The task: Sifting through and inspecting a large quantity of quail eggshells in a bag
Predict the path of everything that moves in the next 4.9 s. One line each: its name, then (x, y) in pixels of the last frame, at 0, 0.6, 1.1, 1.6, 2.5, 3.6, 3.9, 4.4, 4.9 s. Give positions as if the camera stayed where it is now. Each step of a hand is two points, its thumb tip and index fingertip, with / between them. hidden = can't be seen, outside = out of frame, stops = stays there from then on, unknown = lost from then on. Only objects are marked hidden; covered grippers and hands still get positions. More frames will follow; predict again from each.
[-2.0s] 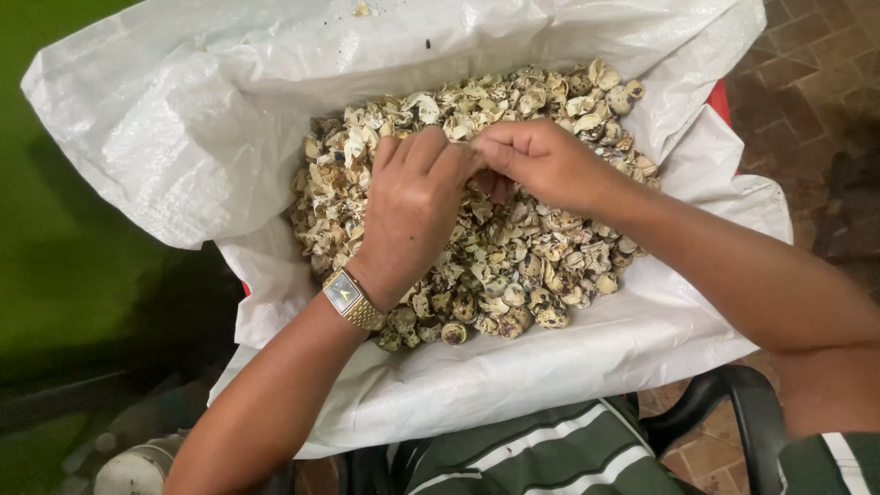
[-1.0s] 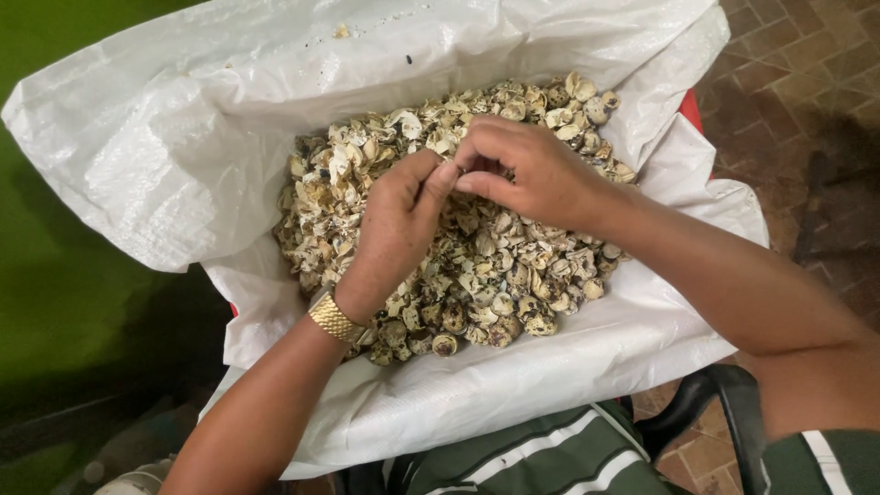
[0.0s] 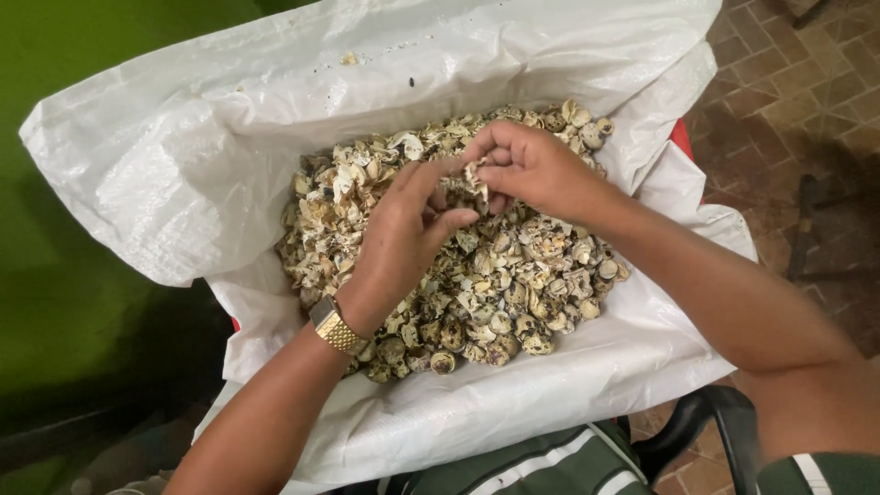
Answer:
speckled quail eggshell: hidden hidden hidden hidden (461, 190) (450, 187) (454, 190) (462, 191) (480, 168)
left hand: (466, 211)/(462, 169) (445, 187)/(450, 195) (468, 204)/(453, 185) (430, 188)/(433, 207) (471, 211)/(453, 200) (449, 185)/(444, 194) (443, 183)/(468, 211) (444, 184)/(457, 206) (426, 173)/(443, 204)
right hand: (488, 177)/(471, 166) (470, 198)/(456, 185) (465, 203)/(457, 207) (510, 206)/(491, 183) (465, 202)/(465, 219) (458, 184)/(454, 206) (452, 202)/(452, 187) (444, 209)/(445, 183) (481, 163)/(490, 182)

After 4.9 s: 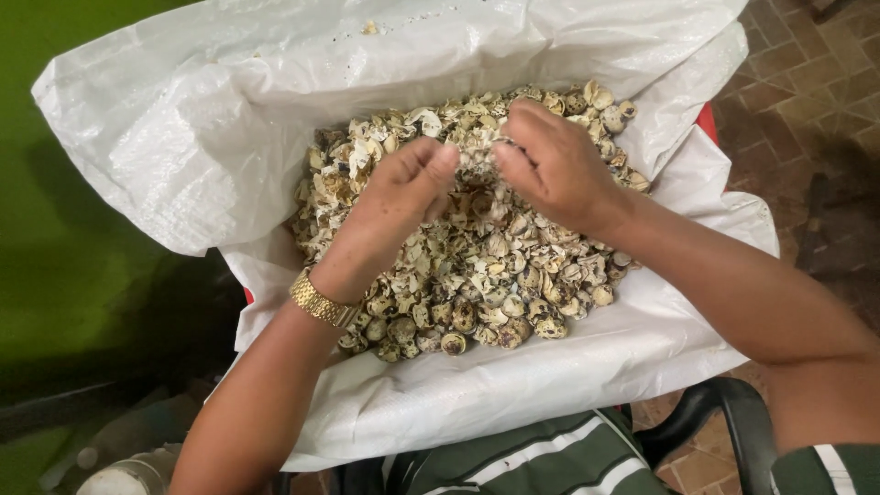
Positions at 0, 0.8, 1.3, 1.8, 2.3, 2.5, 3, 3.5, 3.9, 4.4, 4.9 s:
left hand: (447, 147)/(461, 181) (419, 141)/(430, 173) (421, 153)/(426, 142) (469, 183)/(479, 165) (471, 174)/(483, 165) (447, 167)/(453, 168) (448, 160)/(437, 174) (439, 167)/(440, 153) (438, 142)/(409, 181) (435, 156)/(444, 153) (440, 154)/(441, 176)
right hand: (502, 141)/(510, 160) (511, 136)/(514, 152) (508, 176)/(512, 174) (487, 203)/(500, 209) (498, 187)/(480, 209) (507, 187)/(498, 194) (505, 218)/(488, 209) (515, 136)/(503, 139) (515, 153)/(492, 138) (541, 111)/(526, 116) (513, 150)/(510, 142)

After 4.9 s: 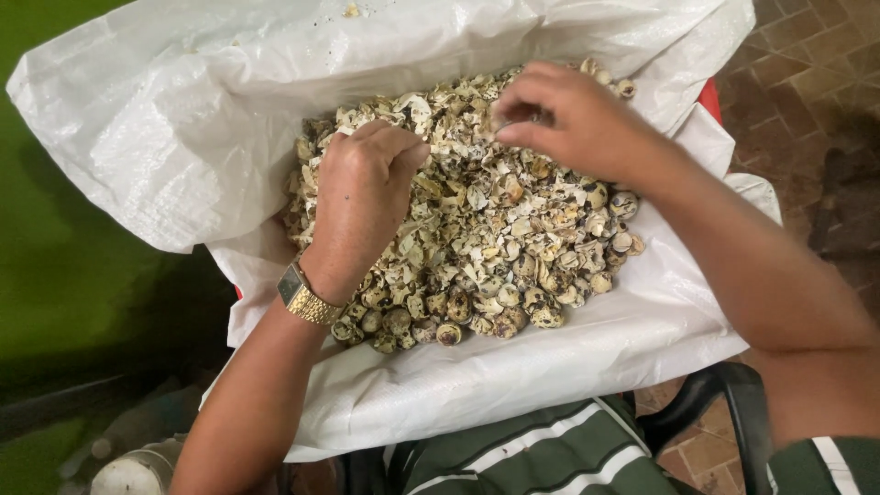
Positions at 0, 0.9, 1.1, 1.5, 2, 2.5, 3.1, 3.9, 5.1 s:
clump of broken quail eggshells: hidden (496, 122) (497, 139) (524, 78) hidden hidden hidden hidden hidden
left hand: (425, 143)/(427, 165) (455, 303)/(471, 175) (414, 215)/(455, 181) (373, 156)/(415, 137) (399, 133)/(410, 107) (421, 144)/(422, 129) (443, 168)/(446, 152) (478, 175)/(461, 117) (453, 152)/(440, 123)
right hand: (501, 135)/(497, 127) (483, 134)/(503, 133) (510, 138)/(477, 132) (529, 99)/(526, 100) (459, 191)/(426, 186) (464, 198)/(456, 197) (615, 99)/(607, 99) (483, 163)/(474, 127) (518, 58)/outside

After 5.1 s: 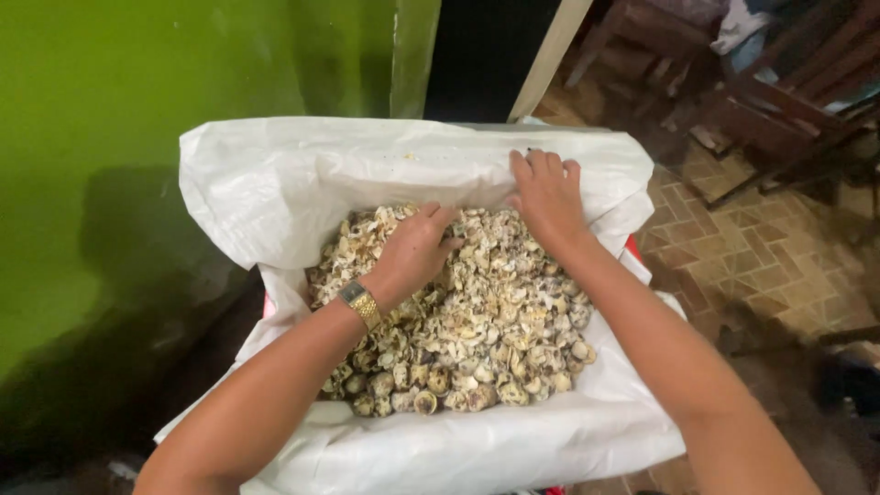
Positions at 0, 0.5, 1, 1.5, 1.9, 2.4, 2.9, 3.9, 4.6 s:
left hand: (460, 247)/(455, 226) (468, 255)/(461, 234) (463, 245)/(460, 228) (455, 220)/(460, 245) (445, 223)/(451, 250) (447, 223)/(448, 253) (455, 231)/(462, 239) (460, 251)/(463, 238) (441, 234)/(438, 228)
right hand: (511, 203)/(513, 158) (514, 189)/(525, 164) (496, 193)/(495, 170) (440, 239)/(450, 223) (444, 244)/(459, 238) (442, 249)/(442, 233) (459, 243)/(465, 242) (457, 254)/(461, 246) (469, 273)/(457, 254)

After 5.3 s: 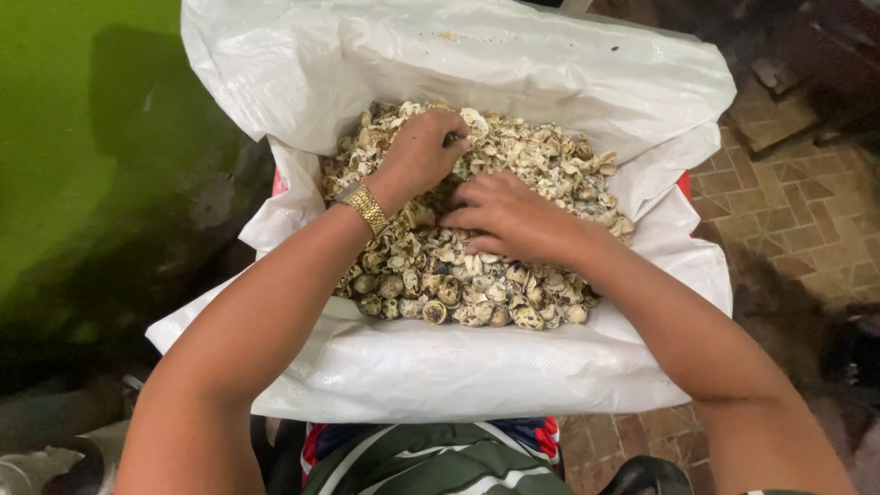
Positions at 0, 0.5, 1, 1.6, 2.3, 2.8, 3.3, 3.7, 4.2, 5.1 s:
dark-spotted quail eggshell: hidden hidden (502, 192) (501, 126) (510, 124) hidden hidden hidden hidden hidden
left hand: (465, 151)/(464, 146) (463, 138)/(456, 145) (485, 127)/(473, 114) (510, 143)/(502, 129) (506, 138)/(499, 138) (462, 116)/(455, 127) (444, 131)/(437, 139) (450, 128)/(451, 118) (463, 127)/(453, 146) (492, 161)/(483, 150)
right hand: (467, 248)/(451, 227) (488, 300)/(471, 284) (502, 180)/(489, 176) (524, 127)/(504, 132) (525, 124)/(514, 138) (485, 183)/(478, 186) (491, 208)/(482, 202) (506, 195)/(495, 174) (509, 141)/(498, 137) (506, 134)/(486, 152)

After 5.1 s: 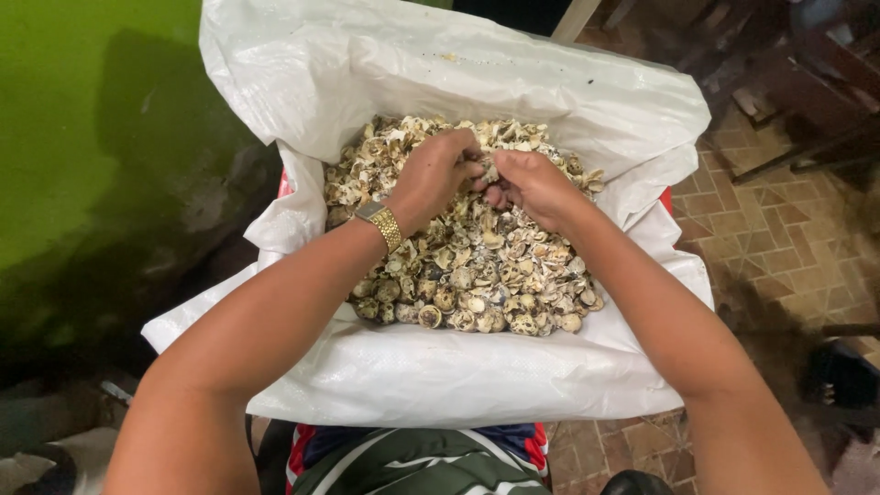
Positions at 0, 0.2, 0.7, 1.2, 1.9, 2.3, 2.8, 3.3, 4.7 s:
left hand: (485, 179)/(476, 168) (478, 170)/(476, 160) (498, 181)/(491, 172) (487, 153)/(473, 160) (484, 153)/(490, 164) (478, 153)/(484, 152) (494, 166)/(487, 170) (470, 132)/(456, 163) (473, 168)/(454, 178)
right hand: (498, 153)/(479, 170) (489, 162)/(484, 169) (487, 153)/(489, 170) (470, 173)/(484, 176) (491, 164)/(494, 184) (488, 172)/(490, 177) (497, 186)/(500, 179) (504, 238)/(504, 223) (498, 185)/(506, 186)

